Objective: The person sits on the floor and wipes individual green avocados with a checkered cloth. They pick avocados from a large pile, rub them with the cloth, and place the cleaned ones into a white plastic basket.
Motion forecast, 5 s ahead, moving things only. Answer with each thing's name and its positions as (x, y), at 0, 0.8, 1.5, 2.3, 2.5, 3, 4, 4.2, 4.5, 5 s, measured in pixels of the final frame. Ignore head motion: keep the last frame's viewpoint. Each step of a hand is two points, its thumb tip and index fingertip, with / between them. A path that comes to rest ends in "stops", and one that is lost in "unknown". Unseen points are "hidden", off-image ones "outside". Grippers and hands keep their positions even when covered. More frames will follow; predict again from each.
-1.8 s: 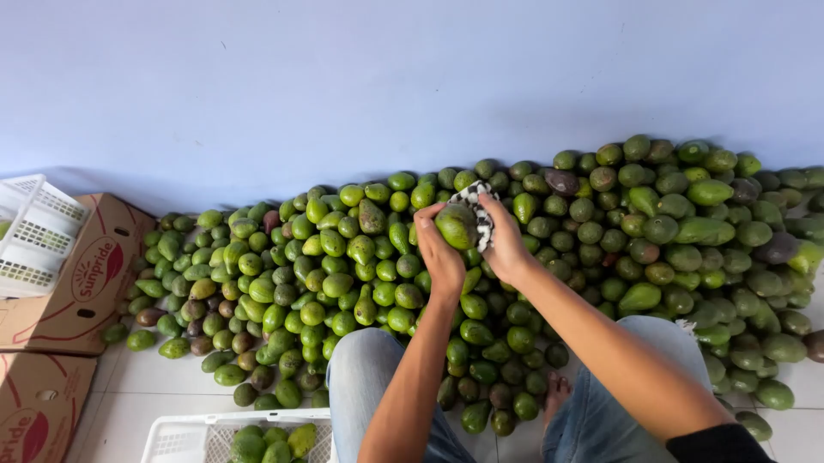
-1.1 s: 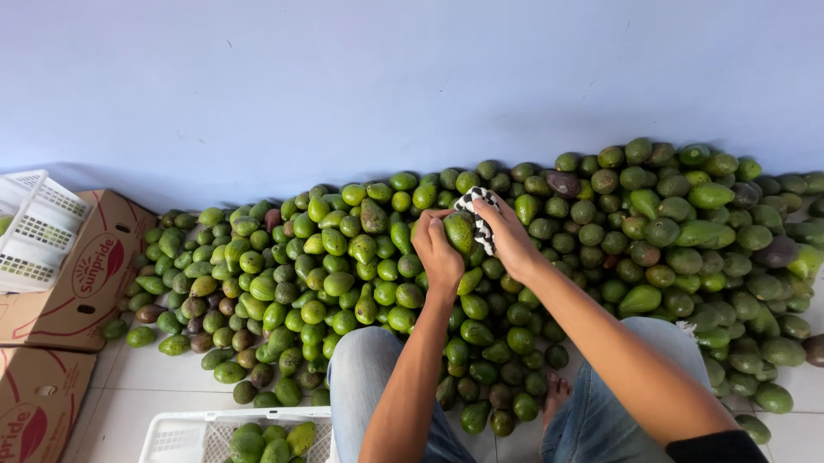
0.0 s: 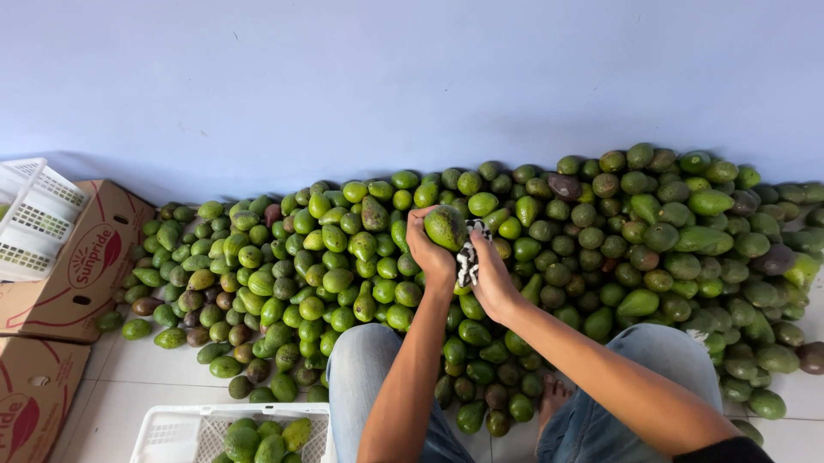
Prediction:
black-and-white checkered cloth: (470, 255) (485, 219) (468, 240) (551, 208) (557, 211) (552, 216) hidden hidden hidden hidden
green avocado: (444, 228) (456, 222) (447, 212) (458, 234) (461, 234) (455, 237) (267, 282) (240, 347) (235, 445) outside
left hand: (414, 221)/(433, 215) (429, 215)/(444, 211) (429, 214)/(444, 217) (438, 213)/(447, 213) (439, 209)/(448, 209) (429, 210)/(439, 208) (174, 343)/(205, 336) (158, 411)/(182, 400) outside outside
right hand: (469, 224)/(469, 218) (474, 211)/(477, 202) (457, 259)/(448, 235) (548, 196)/(563, 189) (552, 208)/(567, 195) (538, 206)/(555, 200) (220, 342)/(213, 320) (194, 406)/(178, 384) outside outside

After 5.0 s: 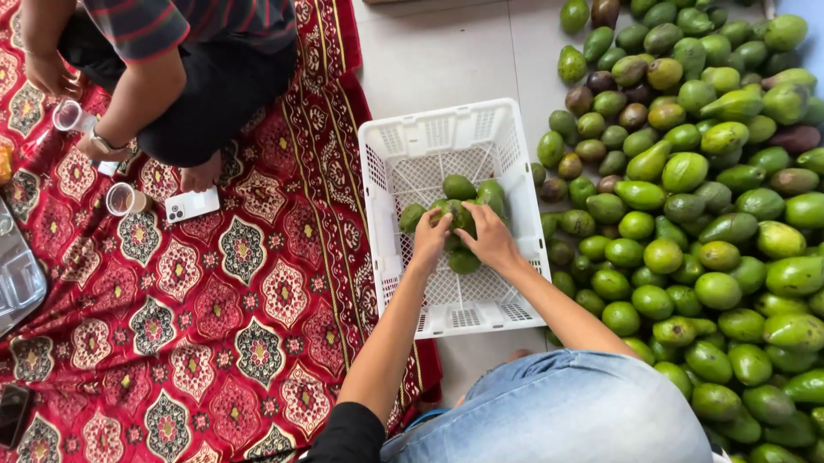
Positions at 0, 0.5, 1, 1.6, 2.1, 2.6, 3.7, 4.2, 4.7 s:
green avocado: (455, 217) (452, 215) (493, 205) (493, 205) (493, 205) (493, 205) hidden hidden hidden
left hand: (452, 212)/(440, 208) (453, 207)/(441, 208) (573, 249)/(567, 239) outside outside outside outside outside outside
right hand: (458, 229)/(464, 203) (469, 233)/(465, 207) (627, 314)/(621, 305) outside outside outside outside outside outside

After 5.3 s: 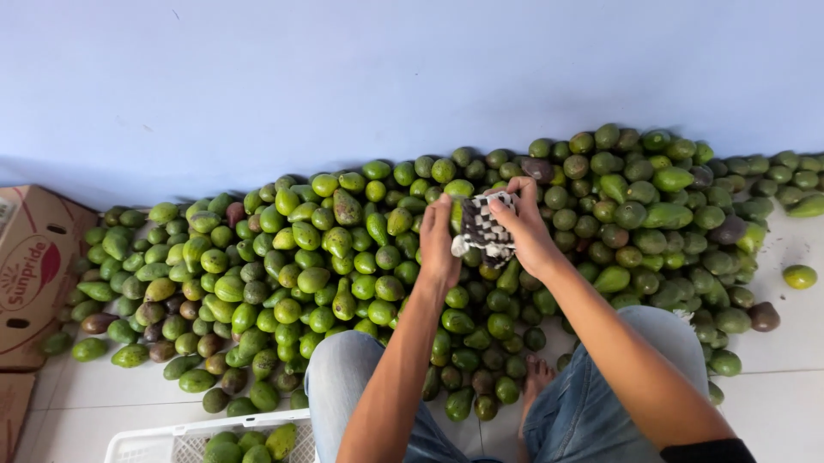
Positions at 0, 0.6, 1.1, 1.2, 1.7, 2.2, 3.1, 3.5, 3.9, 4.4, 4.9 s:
black-and-white checkered cloth: (485, 225) (461, 224) (458, 203) (451, 210) (452, 203) (455, 199) (450, 221) (443, 221) (458, 212) (454, 224) (459, 223)
large speckled green avocado: (458, 216) (449, 201) (448, 206) (440, 207) (443, 212) (451, 216) (433, 213) (428, 210) (448, 219) (438, 210) (449, 209)
left hand: (445, 198)/(453, 201) (425, 188)/(443, 180) (417, 189)/(435, 193) (418, 191)/(434, 194) (415, 200)/(434, 199) (421, 201)/(441, 201) (400, 205)/(420, 200) (401, 199)/(418, 206) (415, 202)/(433, 204) (403, 201)/(423, 203) (417, 199)/(433, 203)
right hand: (494, 201)/(506, 192) (475, 200)/(475, 200) (468, 187)/(470, 176) (456, 195)/(461, 182) (465, 197)/(460, 178) (466, 198)/(471, 184) (461, 220)/(452, 180) (452, 235)/(435, 198) (472, 199)/(464, 216) (493, 192)/(456, 178) (469, 206)/(457, 193)

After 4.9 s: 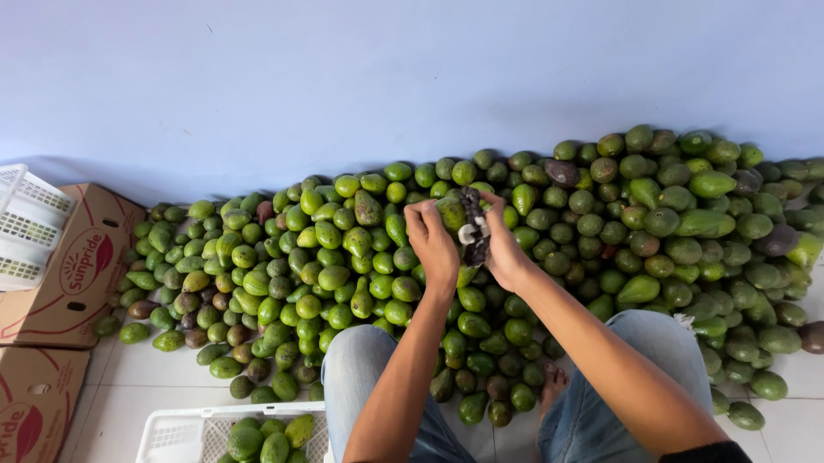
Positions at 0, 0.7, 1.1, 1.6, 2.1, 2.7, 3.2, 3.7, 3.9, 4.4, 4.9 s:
black-and-white checkered cloth: (474, 226) (477, 224) (463, 224) (470, 214) (475, 206) (469, 212) (468, 204) (468, 206) (455, 218) (478, 202) (469, 218)
left hand: (420, 204)/(437, 208) (422, 210)/(445, 204) (418, 203)/(438, 203) (427, 204)/(439, 206) (428, 206)/(439, 208) (432, 206)/(441, 211) (421, 207)/(434, 210) (417, 207)/(433, 213) (415, 205)/(427, 209) (425, 198)/(445, 186) (416, 203)/(438, 195)
right hand: (475, 211)/(463, 198) (490, 204)/(479, 209) (476, 212)/(469, 208) (458, 222)/(471, 194) (481, 208)/(470, 198) (470, 214)/(464, 195) (469, 209)/(463, 183) (470, 214)/(463, 191) (454, 235)/(444, 204) (481, 205)/(478, 189) (466, 221)/(459, 200)

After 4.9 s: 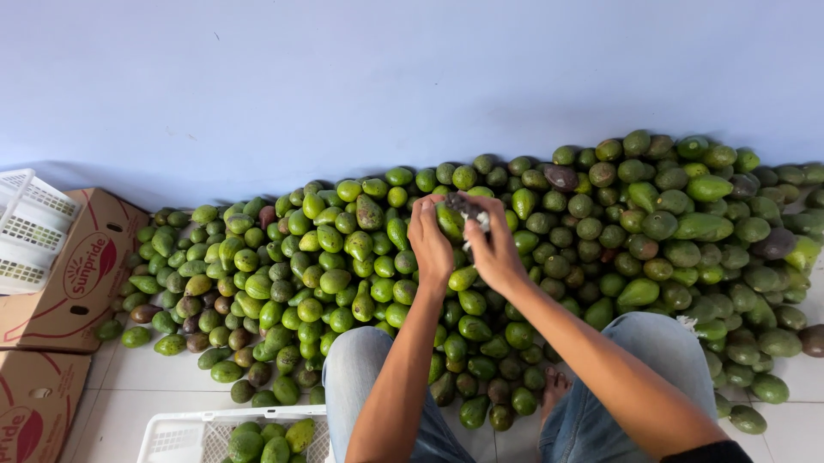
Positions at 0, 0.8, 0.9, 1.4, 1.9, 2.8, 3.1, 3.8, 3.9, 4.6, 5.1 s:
black-and-white checkered cloth: (470, 217) (457, 233) (464, 229) (472, 228) (472, 251) (471, 236) (480, 203) (480, 192) (468, 202) (457, 212) (474, 212)
left hand: (419, 202)/(441, 195) (417, 196)/(453, 196) (419, 200)/(453, 200) (424, 204)/(438, 205) (407, 198)/(437, 197) (401, 199)/(433, 189) (432, 200)/(453, 195) (436, 204)/(445, 199) (430, 206)/(440, 195) (427, 209)/(443, 196) (422, 197)/(425, 186)
right hand: (467, 220)/(461, 199) (460, 252)/(436, 230) (461, 251)/(445, 221) (473, 217)/(466, 214) (468, 227)/(459, 237) (474, 224)/(483, 215) (481, 201)/(485, 190) (479, 195)/(477, 179) (464, 212)/(460, 185) (447, 231)/(443, 197) (477, 199)/(479, 191)

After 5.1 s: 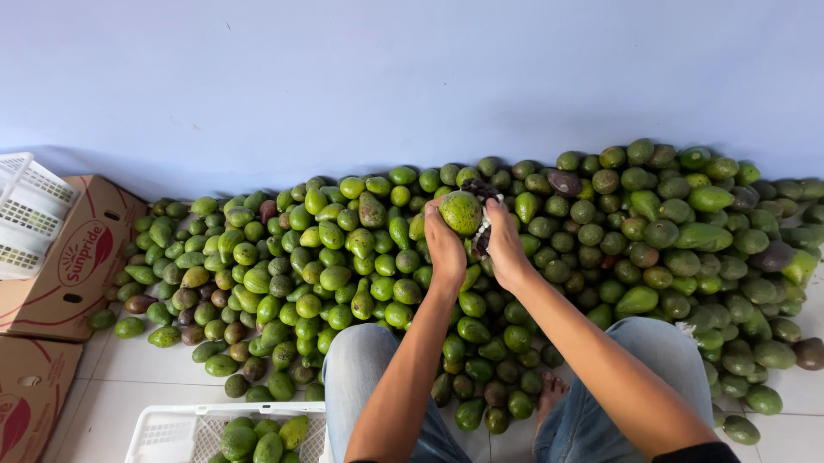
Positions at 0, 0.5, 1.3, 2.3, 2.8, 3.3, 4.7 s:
black-and-white checkered cloth: (484, 213) (481, 251) (471, 206) (486, 224) (479, 242) (487, 201) (479, 241)
left hand: (435, 195)/(437, 186) (422, 207)/(445, 191) (442, 207)/(449, 191) (430, 215)/(460, 205) (415, 202)/(438, 177) (434, 205)/(455, 187) (422, 206)/(443, 188)
right hand: (488, 200)/(488, 192) (477, 221)/(466, 242) (463, 211)/(462, 200) (490, 202)/(474, 211) (485, 223)/(479, 223) (488, 201)/(486, 199) (484, 214)/(466, 219)

